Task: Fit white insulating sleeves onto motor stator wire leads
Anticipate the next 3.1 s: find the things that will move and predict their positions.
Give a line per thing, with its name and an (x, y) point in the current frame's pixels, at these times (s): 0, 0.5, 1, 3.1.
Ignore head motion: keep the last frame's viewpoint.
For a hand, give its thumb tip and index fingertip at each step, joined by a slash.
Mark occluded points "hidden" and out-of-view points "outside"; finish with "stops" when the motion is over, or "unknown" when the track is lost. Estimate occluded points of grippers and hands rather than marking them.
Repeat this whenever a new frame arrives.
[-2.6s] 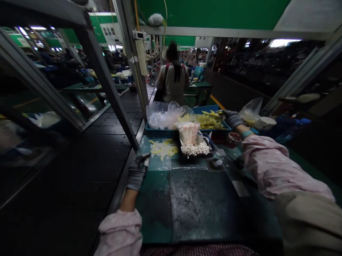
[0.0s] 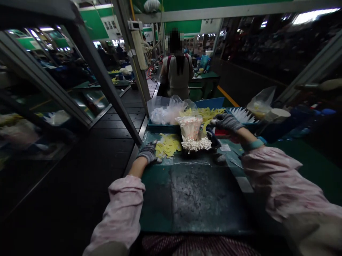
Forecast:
left hand: (159, 161)/(159, 143) (161, 153)/(160, 143) (154, 156)/(152, 148) (159, 156)/(157, 152)
right hand: (211, 122)/(212, 124) (219, 109)/(221, 107) unknown

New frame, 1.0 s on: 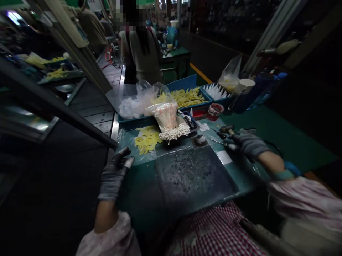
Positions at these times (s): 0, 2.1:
left hand: (132, 157)/(128, 149) (138, 156)/(136, 151)

